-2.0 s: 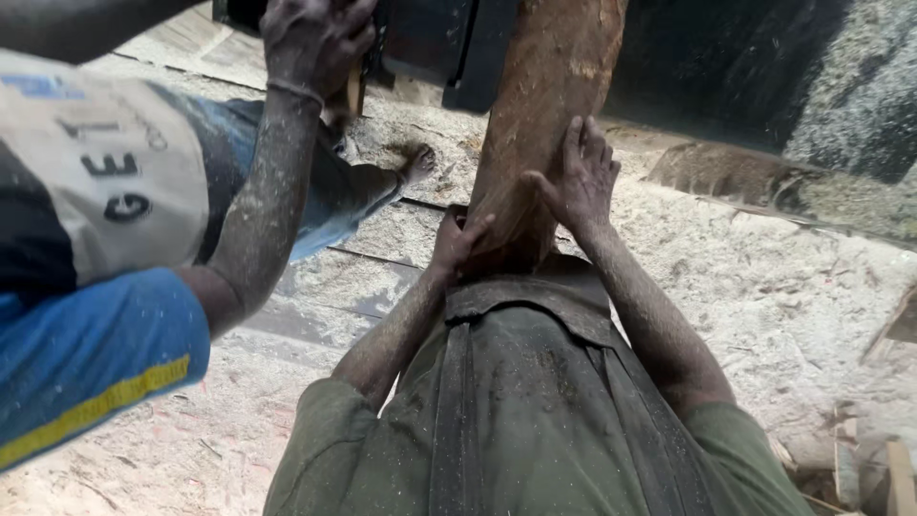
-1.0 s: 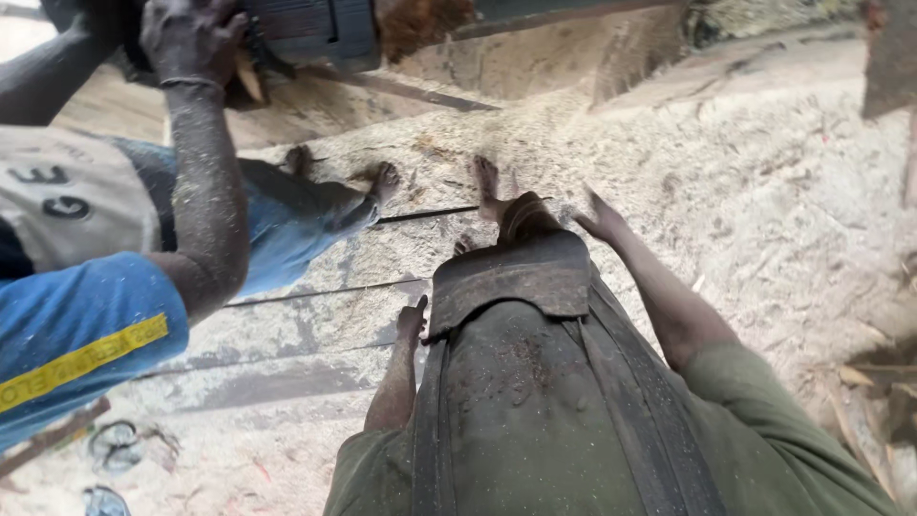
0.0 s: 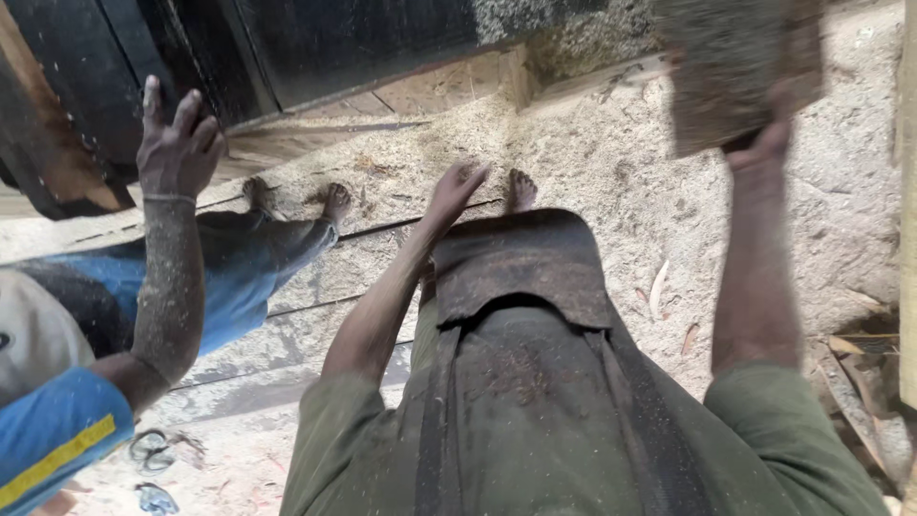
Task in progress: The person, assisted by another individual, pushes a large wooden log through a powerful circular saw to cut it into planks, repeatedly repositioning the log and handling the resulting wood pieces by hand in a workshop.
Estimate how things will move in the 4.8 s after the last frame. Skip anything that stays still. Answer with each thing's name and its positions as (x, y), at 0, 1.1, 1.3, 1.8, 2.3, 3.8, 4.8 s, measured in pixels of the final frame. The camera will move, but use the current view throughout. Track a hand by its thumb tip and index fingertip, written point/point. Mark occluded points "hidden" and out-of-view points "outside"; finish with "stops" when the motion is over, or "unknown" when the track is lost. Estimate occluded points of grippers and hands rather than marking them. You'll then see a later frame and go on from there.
large log with rough dark bark: (742, 69) (514, 161) (540, 156) (438, 290) (468, 414) outside (473, 505)
left hand: (482, 173)/(468, 170) (494, 249)/(480, 244) (534, 237)/(536, 254) (425, 328)/(429, 315) (466, 461)/(441, 436) outside outside
right hand: (792, 83)/(764, 76) (556, 223)/(573, 226) (595, 200)/(610, 205) (482, 308)/(488, 299) (519, 440)/(522, 442) outside outside

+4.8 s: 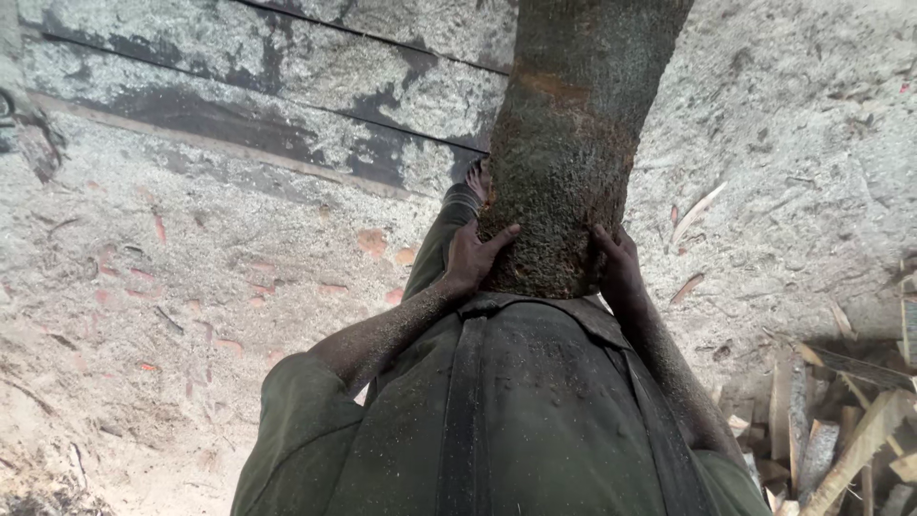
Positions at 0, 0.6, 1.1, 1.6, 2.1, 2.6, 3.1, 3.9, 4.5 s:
large log with rough dark bark: (576, 140) (606, 43) outside outside outside outside outside outside outside
left hand: (516, 229)/(497, 232) (539, 150)/(519, 161) (562, 66)/(544, 79) outside outside outside outside outside outside
right hand: (595, 227)/(592, 243) (626, 147)/(622, 168) (653, 67)/(643, 82) outside outside outside outside outside outside

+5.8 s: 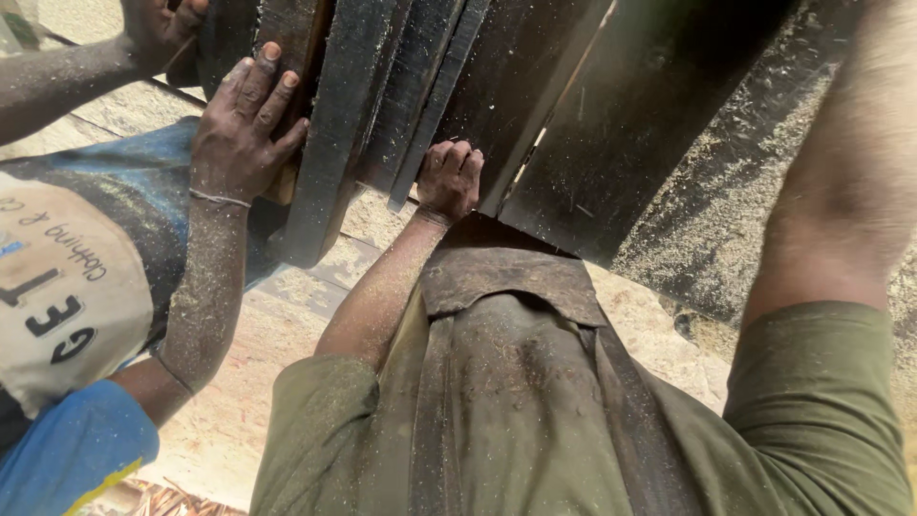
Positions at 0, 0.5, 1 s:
left hand: (480, 163)/(480, 158) (475, 156)/(475, 151) (472, 146)/(469, 142)
right hand: outside (690, 187)/(734, 166) (781, 20)/outside

